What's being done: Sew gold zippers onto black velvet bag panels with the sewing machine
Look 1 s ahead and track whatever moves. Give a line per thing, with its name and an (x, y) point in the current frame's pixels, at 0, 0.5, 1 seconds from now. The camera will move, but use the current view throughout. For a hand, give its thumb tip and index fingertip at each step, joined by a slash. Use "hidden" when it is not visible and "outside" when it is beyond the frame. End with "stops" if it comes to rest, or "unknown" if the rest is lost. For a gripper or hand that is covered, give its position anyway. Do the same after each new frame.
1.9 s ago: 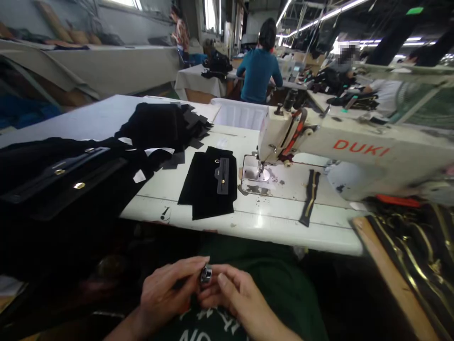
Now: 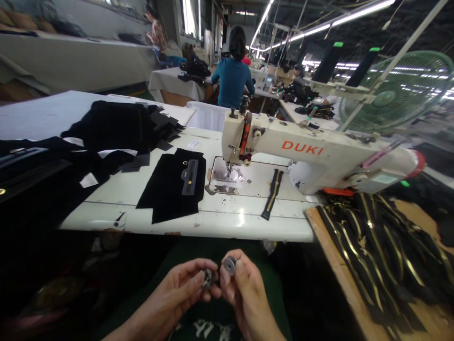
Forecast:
metal bobbin case: (207, 278) (207, 257) (220, 197)
nearly empty metal bobbin: (229, 264) (298, 261) (248, 243)
left hand: (210, 275)/(218, 272) (206, 253)/(212, 247) (240, 240)/(242, 231)
right hand: (239, 259)/(225, 272) (308, 257)/(291, 256) (251, 253)/(254, 241)

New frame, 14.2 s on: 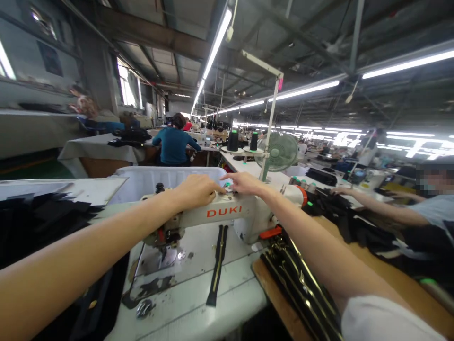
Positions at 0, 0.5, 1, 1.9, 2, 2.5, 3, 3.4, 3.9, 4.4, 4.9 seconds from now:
bobbin full of black thread: hidden hidden hidden (202, 198) (191, 239) outside outside outside outside outside outside
pink thread snips: hidden (280, 198) (274, 193) (241, 208) (238, 227) outside outside outside (219, 334) (276, 211) (272, 212)
left hand: (212, 190)/(222, 188) (212, 189)/(212, 190) (213, 188)/(214, 192) (211, 184)/(219, 196) (188, 207)/(214, 225) outside/(162, 338) outside outside outside outside outside
right hand: (232, 185)/(231, 183) (282, 186)/(287, 188) (271, 199)/(267, 205) (242, 208)/(245, 225) (238, 231)/(238, 252) outside outside outside (233, 305)/(227, 315) (277, 209)/(284, 205) outside

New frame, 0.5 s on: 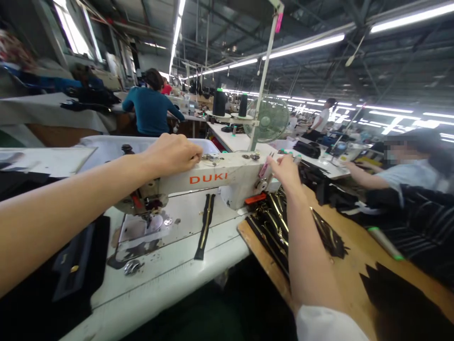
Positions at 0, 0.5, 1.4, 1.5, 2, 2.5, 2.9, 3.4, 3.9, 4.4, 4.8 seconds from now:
bobbin full of black thread: hidden hidden (178, 164) (167, 207) outside outside outside outside outside outside (172, 295)
pink thread snips: (266, 167) (260, 160) (223, 172) (218, 192) outside outside outside (202, 285) (261, 178) (257, 179) (257, 179)
left hand: (193, 157)/(194, 160) (193, 156)/(196, 161) (186, 145)/(200, 164) (158, 172)/(195, 193) (74, 330)/(148, 294) outside outside outside outside/(136, 322) outside/(146, 330) outside
right hand: (269, 155)/(274, 157) (257, 167)/(253, 174) (225, 175)/(229, 192) (221, 198)/(221, 218) (124, 336)/outside outside outside (217, 261)/(213, 269) (262, 177)/(270, 174) outside (175, 285)/(175, 303)

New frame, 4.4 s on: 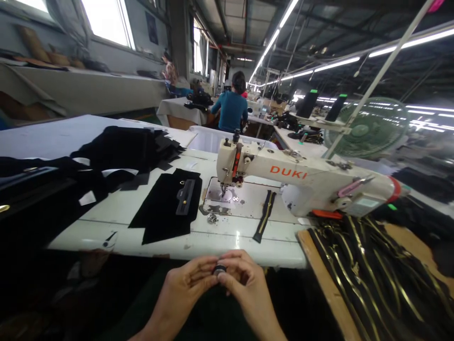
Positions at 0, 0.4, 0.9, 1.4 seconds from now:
metal bobbin case: (212, 219) (212, 219) (217, 231) (214, 270)
bobbin full of black thread: (220, 271) (242, 250) (253, 256) (217, 271)
left hand: (221, 276)/(219, 263) (217, 277)/(216, 285) (223, 235)/(226, 227) (215, 275)/(219, 260)
right hand: (220, 273)/(219, 268) (248, 244)/(241, 259) (256, 250)/(254, 266) (219, 267)/(222, 286)

